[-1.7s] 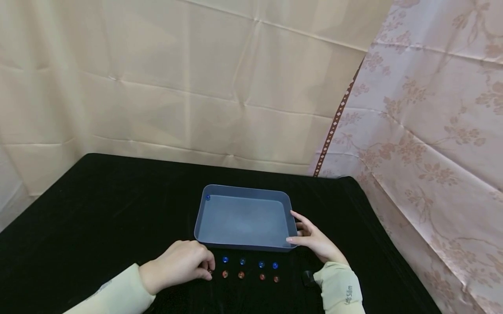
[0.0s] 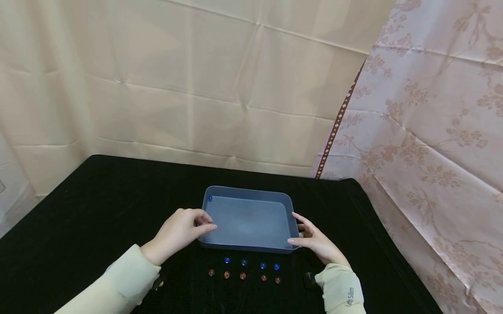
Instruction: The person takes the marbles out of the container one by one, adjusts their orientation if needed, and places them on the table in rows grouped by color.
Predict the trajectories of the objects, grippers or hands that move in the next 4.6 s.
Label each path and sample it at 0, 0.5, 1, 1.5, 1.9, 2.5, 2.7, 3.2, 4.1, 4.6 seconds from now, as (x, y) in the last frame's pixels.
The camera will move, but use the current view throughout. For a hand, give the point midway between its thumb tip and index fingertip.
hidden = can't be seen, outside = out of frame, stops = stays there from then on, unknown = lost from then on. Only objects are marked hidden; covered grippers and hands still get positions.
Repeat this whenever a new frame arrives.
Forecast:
left hand: (215, 226) (210, 208) (210, 202) stops

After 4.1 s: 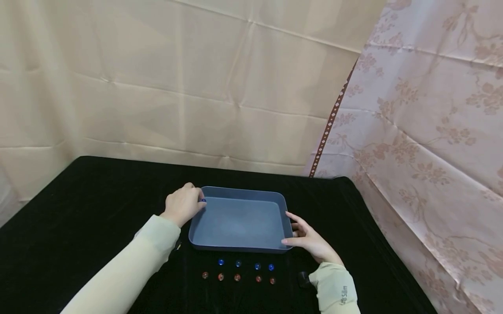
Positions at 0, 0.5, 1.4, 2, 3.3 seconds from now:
blue glass marble: (201, 200) (203, 200) (208, 217) (208, 234) (206, 254)
left hand: (205, 202) (204, 202) (210, 219) (211, 236) (209, 258)

